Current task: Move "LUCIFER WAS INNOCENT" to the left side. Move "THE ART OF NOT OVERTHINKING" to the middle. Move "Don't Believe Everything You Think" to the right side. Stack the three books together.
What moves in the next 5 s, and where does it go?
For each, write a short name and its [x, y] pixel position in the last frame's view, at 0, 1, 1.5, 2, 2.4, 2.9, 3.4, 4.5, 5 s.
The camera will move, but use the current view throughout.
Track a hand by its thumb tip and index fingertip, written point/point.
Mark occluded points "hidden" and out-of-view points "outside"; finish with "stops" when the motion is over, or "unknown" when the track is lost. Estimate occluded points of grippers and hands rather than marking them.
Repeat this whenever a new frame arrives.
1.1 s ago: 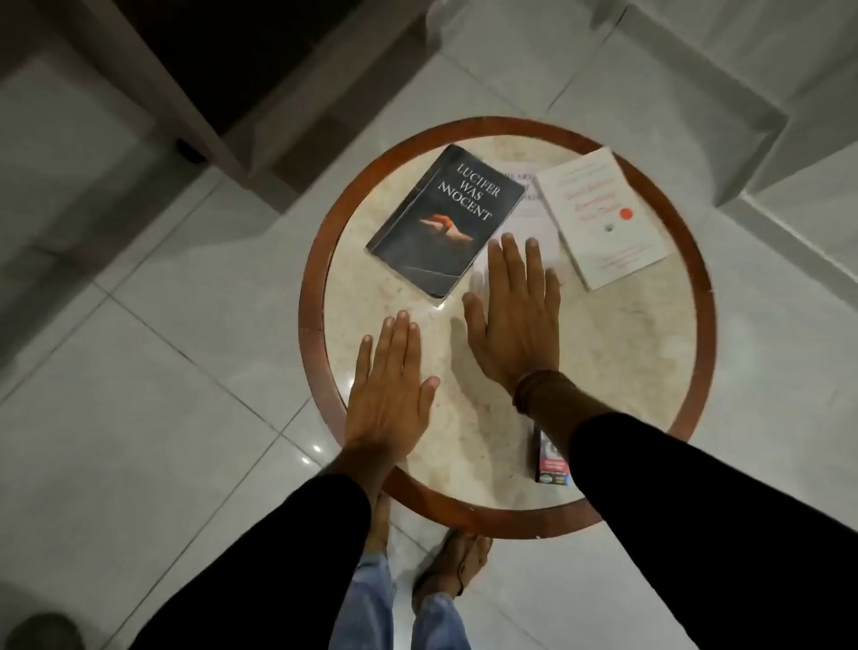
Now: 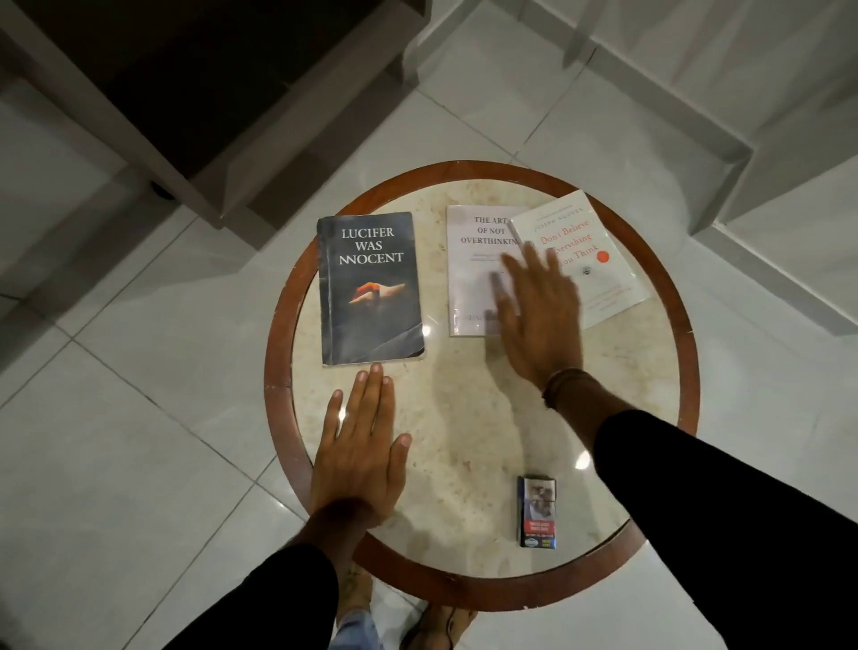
pale book "The Art of Not Overthinking": [485, 269] [485, 269] [493, 270] [493, 269] [375, 274] [370, 287] [370, 287] hidden hidden
white book "Don't Believe Everything You Think": [581, 259] [581, 259] [581, 259] [581, 259] [581, 259] [581, 259] [625, 289] [372, 280] [374, 281]
left hand: [403, 429]/[384, 380] [403, 430]/[384, 382] [401, 429]/[382, 381] [405, 431]/[383, 383] [405, 430]/[382, 382] [399, 430]/[380, 380] [397, 433]/[381, 381] [404, 432]/[383, 382] [345, 342]/[315, 317]
right hand: [513, 289]/[523, 261] [501, 301]/[551, 300] [498, 302]/[539, 295] [529, 286]/[527, 275] [418, 297]/[424, 291] [435, 294]/[455, 302] [618, 328]/[676, 325] [407, 310]/[415, 302] [403, 279]/[434, 276]

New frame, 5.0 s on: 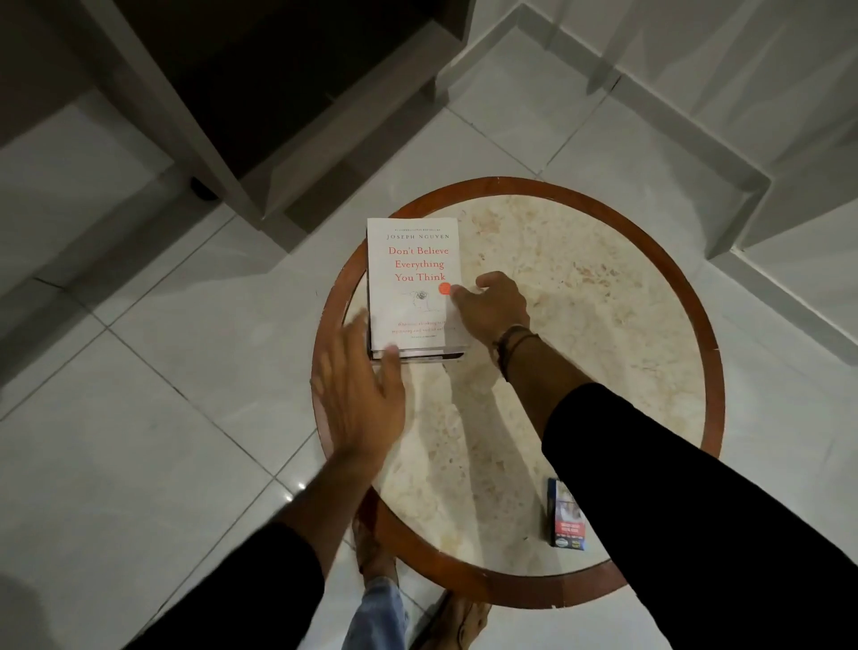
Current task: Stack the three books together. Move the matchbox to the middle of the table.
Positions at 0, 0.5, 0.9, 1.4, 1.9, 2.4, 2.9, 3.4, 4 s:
black book "Lucifer Was Innocent": [418, 357] [415, 356] [426, 221] [439, 204] [654, 276] [629, 274] [617, 347] stops
pale book "The Art of Not Overthinking": hidden hidden [425, 236] [442, 219] hidden hidden hidden hidden hidden
white book "Don't Believe Everything You Think": [416, 284] [414, 280] [426, 276] [439, 275] [645, 350] [624, 340] [670, 364] stops
small printed matchbox: [566, 516] [566, 516] [566, 516] [566, 516] [566, 516] [566, 516] [566, 516] [563, 511] [441, 307]
left hand: [393, 339]/[365, 314] [399, 294]/[384, 269] [400, 290]/[379, 248] [420, 301]/[393, 261] [617, 366]/[610, 338] [608, 355]/[580, 323] [438, 387]/[415, 345] [395, 394]/[377, 348] [395, 396]/[378, 348]
right hand: [447, 283]/[474, 282] [439, 285]/[460, 275] [452, 284]/[470, 244] [471, 290]/[485, 261] [677, 373]/[683, 350] [655, 360]/[675, 358] [585, 504]/[619, 487] [527, 543]/[571, 511] [420, 333]/[448, 309]

